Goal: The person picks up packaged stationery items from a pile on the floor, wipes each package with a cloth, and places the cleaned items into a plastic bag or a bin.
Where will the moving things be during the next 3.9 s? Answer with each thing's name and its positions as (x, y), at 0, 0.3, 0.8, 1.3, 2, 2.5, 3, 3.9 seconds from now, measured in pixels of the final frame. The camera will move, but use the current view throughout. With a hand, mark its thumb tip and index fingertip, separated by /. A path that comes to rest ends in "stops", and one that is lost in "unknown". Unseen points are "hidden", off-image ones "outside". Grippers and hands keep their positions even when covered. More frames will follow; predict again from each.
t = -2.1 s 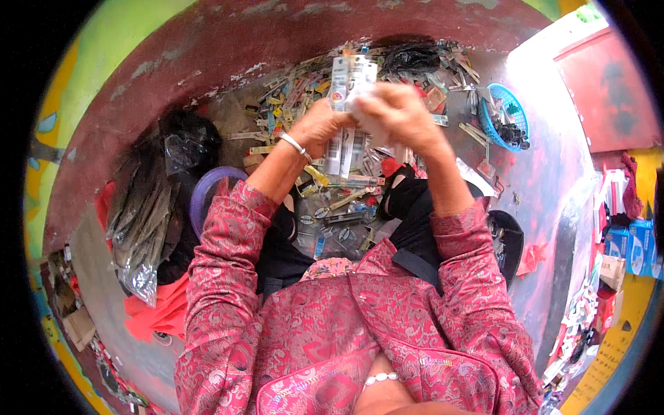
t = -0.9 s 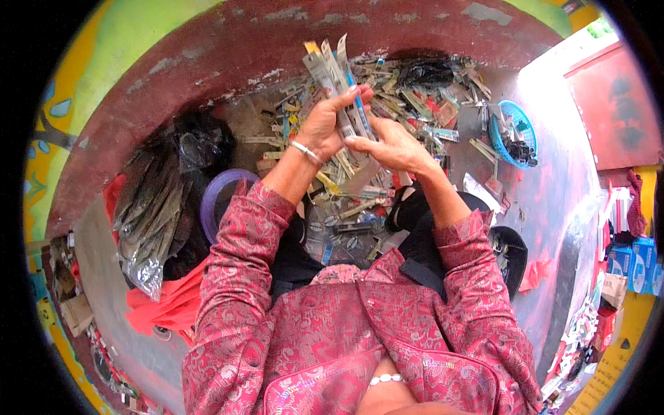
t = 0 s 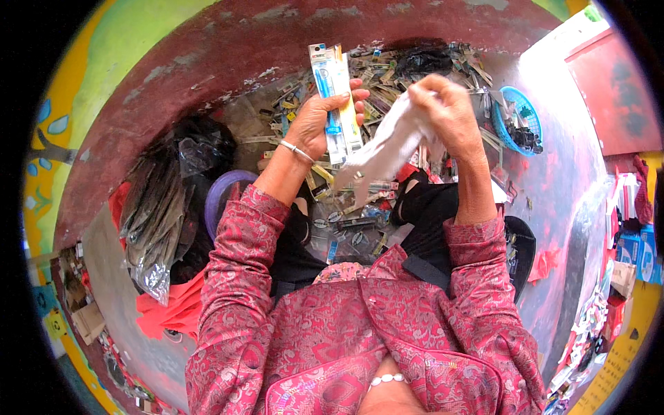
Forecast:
bunch of packaged pens: (335, 102) (375, 92) (317, 93) (296, 88) (367, 154) (359, 115) (373, 128) (325, 83)
white wiping cloth: (386, 145) (369, 159) (400, 139) (398, 91) (355, 87) (442, 93) (406, 101) (416, 151)
left hand: (348, 96)/(360, 83) (380, 122)/(386, 105) (331, 93)/(336, 76) (299, 77)/(295, 72) (381, 137)/(388, 122) (377, 122)/(381, 103) (387, 133)/(393, 120) (344, 77)/(344, 65)
right hand: (410, 87)/(409, 95) (364, 92)/(374, 92) (431, 78)/(427, 81) (471, 63)/(455, 61) (359, 81)/(364, 73) (462, 61)/(451, 57) (408, 59)/(424, 60) (396, 106)/(391, 108)

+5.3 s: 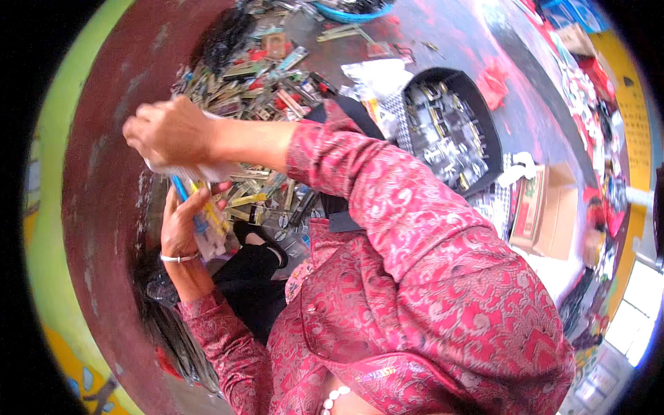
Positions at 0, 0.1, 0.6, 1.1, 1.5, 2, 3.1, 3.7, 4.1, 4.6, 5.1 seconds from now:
bunch of packaged pens: (199, 213) (190, 191) (147, 183) (146, 151) (174, 162) (179, 173) (168, 133) (192, 184) (199, 181) (188, 172) (168, 183)
white wiping cloth: (197, 171) (184, 134) (159, 193) (208, 169) (212, 156) (217, 148) (220, 158) (230, 155) (239, 137) (229, 139) (176, 166)
left hand: (204, 190)/(201, 169) (203, 191)/(200, 164) (152, 171)/(154, 158) (172, 160)/(165, 147) (186, 173)/(163, 146) (191, 186)/(204, 167) (207, 166)/(173, 154) (172, 183)/(200, 160) (183, 174)/(204, 160) (193, 179)/(208, 171) (180, 176)/(183, 163)
right hand: (136, 144)/(140, 134) (142, 79)/(150, 75) (145, 178)/(150, 167) (148, 170)/(163, 156) (163, 151)/(166, 144) (161, 156)/(165, 151) (161, 159)/(184, 147) (180, 171)/(182, 171) (183, 157)/(190, 146) (178, 148)/(182, 146) (147, 152)/(146, 140)

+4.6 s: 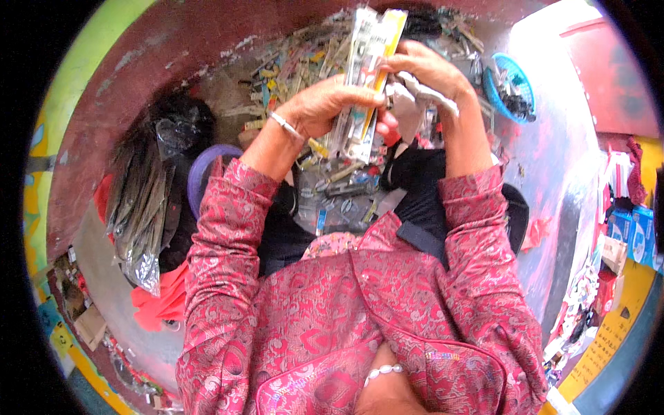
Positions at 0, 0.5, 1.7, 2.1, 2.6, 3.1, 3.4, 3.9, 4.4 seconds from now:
bunch of packaged pens: (366, 85) (340, 70) (326, 48) (316, 52) (360, 78) (351, 89) (362, 89) (339, 74) (346, 101)
white wiping cloth: (413, 104) (365, 70) (391, 86) (405, 135) (392, 71) (399, 110) (407, 101) (425, 61) (349, 73)
left hand: (383, 98)/(390, 105) (361, 80)/(366, 74) (347, 47)/(344, 35) (327, 41)/(337, 34) (386, 96)/(392, 91) (349, 66)/(375, 89) (345, 50)/(393, 101) (356, 73)/(368, 68) (355, 63)/(374, 65)
right hand: (379, 63)/(370, 62) (362, 34)/(367, 26) (394, 47)/(394, 52) (358, 105)/(378, 121) (388, 19)/(397, 19) (368, 58)/(355, 60) (371, 52)/(367, 57) (453, 1)/(424, 4) (347, 54)/(346, 43)

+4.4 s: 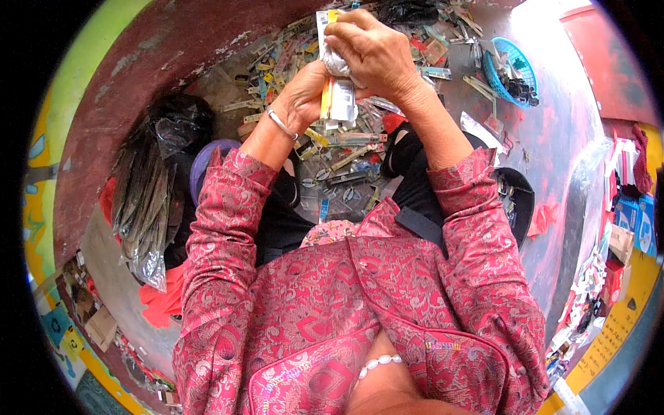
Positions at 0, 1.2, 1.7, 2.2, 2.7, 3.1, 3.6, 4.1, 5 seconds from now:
bunch of packaged pens: (337, 88) (351, 56) (354, 67) (352, 79) (343, 57) (303, 12) (277, 49) (318, 64) (500, 134)
white wiping cloth: (338, 60) (378, 81) (395, 81) (368, 45) (402, 29) (416, 32) (435, 37) hidden hidden
left hand: (344, 50)/(364, 51) (364, 83)/(364, 61) (366, 89)/(379, 85) (372, 97)/(384, 90) (358, 87)/(363, 76) (311, 33)/(322, 32) (272, 23)/(284, 34) (321, 63)/(328, 63) (454, 121)/(460, 118)
right hand: (334, 41)/(333, 31) (353, 41)/(353, 38) (360, 46)/(352, 39) (372, 12)/outside outside (311, 44)/(316, 34) outside (399, 71)/(404, 63) (509, 122)/(504, 124)

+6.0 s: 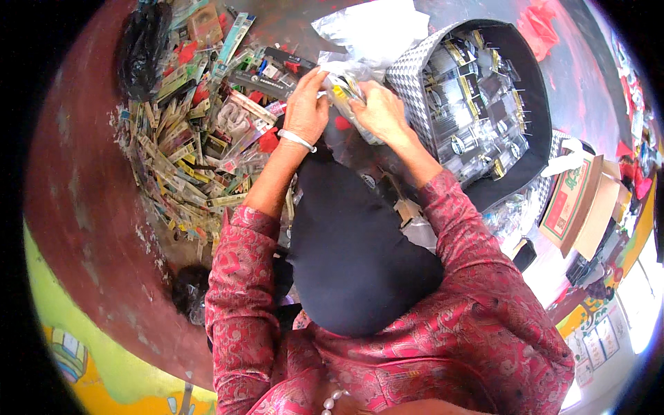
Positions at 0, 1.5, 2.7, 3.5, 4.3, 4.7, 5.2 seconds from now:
bunch of packaged pens: (349, 102) (352, 102) (349, 104) (365, 114) (57, 240) outside (139, 394)
clear plastic bag of stationery: (351, 91) (349, 103) (354, 95) (365, 111) hidden outside outside
left hand: (322, 94)/(325, 72) (319, 108)/(314, 72) (313, 103)/(308, 87) (327, 86)/(323, 85) unknown
right hand: (354, 99)/(359, 86) (343, 87)/(345, 86) (357, 134)/(372, 121) (405, 155)/(404, 151) unknown

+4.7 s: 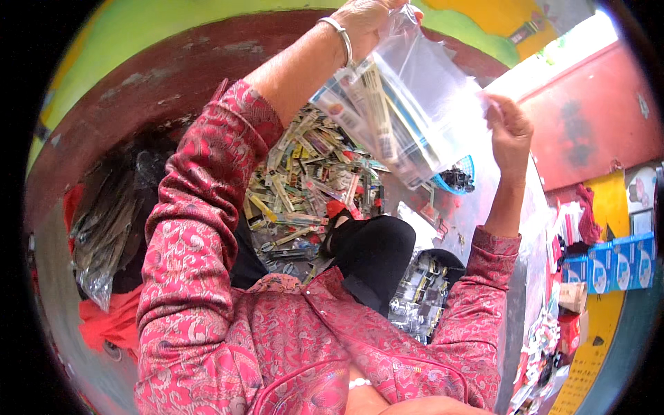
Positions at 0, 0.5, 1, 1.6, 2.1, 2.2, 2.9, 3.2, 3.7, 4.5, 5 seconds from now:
bunch of packaged pens: (382, 119) (365, 114) (342, 160) hidden hidden hidden (352, 198) (355, 196) (356, 204) (351, 201) (360, 205)
clear plastic bag of stationery: (399, 109) (372, 101) (343, 155) (362, 169) (364, 180) (350, 186) (354, 193) (357, 192) (358, 198) (352, 196) (359, 197)
left hand: (409, 4)/(411, 7) (353, 33)/(357, 37) (321, 112)/(319, 121) (353, 187)/(358, 179) (356, 177)/(357, 181) (354, 172)/(354, 175) (342, 170)/(346, 170) (343, 171)/(343, 169) (357, 186)/(352, 194) (352, 176)/(350, 179) (348, 195)/(349, 197)
right hand: (484, 104)/(481, 97) (446, 106)/(443, 98) (378, 152)/(372, 145) (356, 177)/(354, 170) (354, 186)/(356, 172) (354, 179)/(355, 172) (380, 184)/(372, 183) (386, 185)/(378, 182) (370, 182)/(364, 188) (358, 190)/(356, 187) (374, 187)/(366, 192)

